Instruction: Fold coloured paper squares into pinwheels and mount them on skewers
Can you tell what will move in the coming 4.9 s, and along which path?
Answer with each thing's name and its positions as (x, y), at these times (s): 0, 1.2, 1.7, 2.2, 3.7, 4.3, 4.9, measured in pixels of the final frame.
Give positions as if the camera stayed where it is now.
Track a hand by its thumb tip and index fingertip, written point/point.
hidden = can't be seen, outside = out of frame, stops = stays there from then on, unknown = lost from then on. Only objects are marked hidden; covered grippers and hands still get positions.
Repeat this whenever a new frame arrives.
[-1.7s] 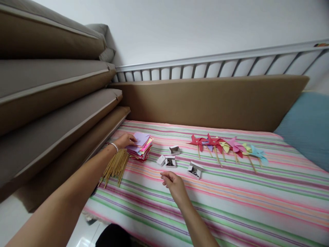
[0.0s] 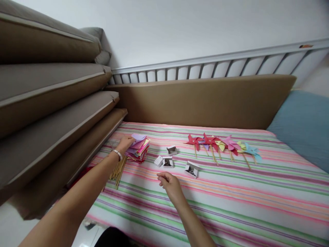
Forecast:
lilac paper square (pinwheel sheet): (138, 138) (171, 165) (172, 162) (158, 166) (157, 165) (156, 161) (159, 167)
left hand: (136, 140)/(135, 143) (158, 168)/(155, 158) (153, 164)/(155, 164) (156, 168)/(160, 165) (154, 168)/(158, 163) (151, 163)/(156, 158) (160, 169)/(161, 168)
right hand: (160, 177)/(157, 176) (176, 164)/(175, 161) (180, 162)/(178, 158) (159, 181)/(154, 169) (166, 175)/(161, 174) (163, 175)/(159, 174) (162, 176)/(161, 176)

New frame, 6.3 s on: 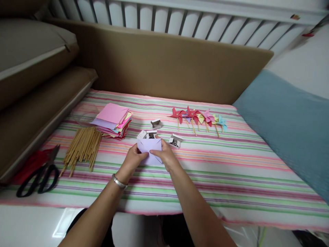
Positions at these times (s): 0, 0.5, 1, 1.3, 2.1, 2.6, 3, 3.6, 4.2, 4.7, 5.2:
lilac paper square (pinwheel sheet): (150, 148) (143, 145) (139, 143) (145, 144) (147, 147) (152, 156) (153, 149) (141, 144) (140, 145) (144, 147) (145, 150)
left hand: (150, 153)/(148, 145) (144, 146)/(143, 143) (138, 144)/(138, 142) (144, 148)/(144, 147) (148, 152)/(148, 152) (150, 160)/(148, 160) (151, 150)/(152, 146) (140, 145)/(138, 144) (140, 145)/(139, 143) (145, 149)/(145, 146) (148, 152)/(149, 148)
right hand: (150, 150)/(154, 137) (154, 146)/(158, 132) (147, 156)/(144, 154) (148, 152)/(147, 152) (149, 152)/(150, 150) (152, 158)/(150, 140) (154, 147)/(159, 133) (155, 148)/(155, 136) (149, 155)/(145, 155) (148, 152)/(147, 153) (150, 151)/(149, 153)

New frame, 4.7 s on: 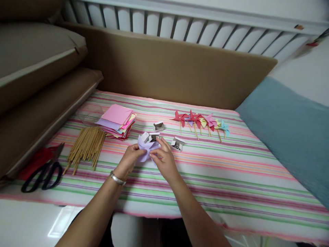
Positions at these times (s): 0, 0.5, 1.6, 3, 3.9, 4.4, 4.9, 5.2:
lilac paper square (pinwheel sheet): (147, 149) (148, 152) (155, 154) (140, 147) (141, 148) (142, 147) (148, 150) (149, 150)
left hand: (148, 151)/(147, 148) (151, 153)/(151, 150) (155, 157)/(154, 147) (140, 146)/(139, 144) (141, 147)/(140, 146) (143, 148)/(142, 145) (151, 153)/(150, 150) (151, 154)/(152, 150)
right hand: (151, 154)/(149, 154) (153, 153)/(152, 155) (157, 155)/(158, 138) (152, 158)/(145, 150) (151, 157)/(145, 153) (149, 159)/(145, 156) (152, 155)/(151, 155) (153, 154)/(151, 155)

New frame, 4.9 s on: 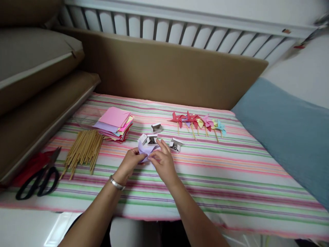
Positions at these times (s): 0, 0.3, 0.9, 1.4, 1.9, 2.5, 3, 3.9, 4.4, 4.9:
lilac paper square (pinwheel sheet): (147, 152) (147, 152) (148, 153) (149, 153) (148, 152) (148, 153) (149, 153) (133, 151) (133, 154) (137, 151)
left hand: (149, 155)/(148, 152) (149, 156)/(150, 152) (149, 158)/(150, 154) (150, 157)/(151, 154) (148, 154)/(148, 152) (149, 155)/(149, 153) (150, 156)/(150, 154) (134, 156)/(134, 155) (131, 157)/(132, 157) (136, 152)/(137, 151)
right hand: (150, 157)/(149, 157) (151, 156)/(150, 157) (152, 157)/(151, 158) (152, 157)/(151, 158) (155, 151)/(158, 145) (150, 154)/(150, 154) (150, 154)/(153, 158) (153, 148)/(150, 148) (150, 143)/(150, 142) unknown

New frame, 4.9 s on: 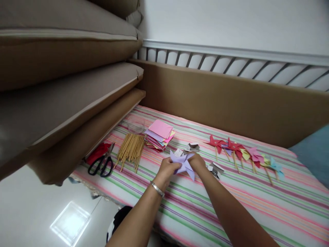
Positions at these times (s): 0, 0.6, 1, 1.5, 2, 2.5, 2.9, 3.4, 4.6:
lilac paper square (pinwheel sheet): (182, 163) (180, 154) (181, 158) (180, 157) (180, 158) (182, 159) (183, 160) (189, 164) (190, 165)
small metal pin: hidden (190, 156) (196, 175) (196, 177) (193, 178) (192, 176) (196, 177) (194, 169) (194, 168)
left hand: (182, 164)/(181, 163) (180, 155)/(178, 154) (182, 159)/(179, 159) (181, 158)/(179, 157) (182, 159)/(179, 158) (184, 162)/(180, 161) (184, 162)/(182, 160) (194, 167)/(192, 163) (195, 168)/(194, 164)

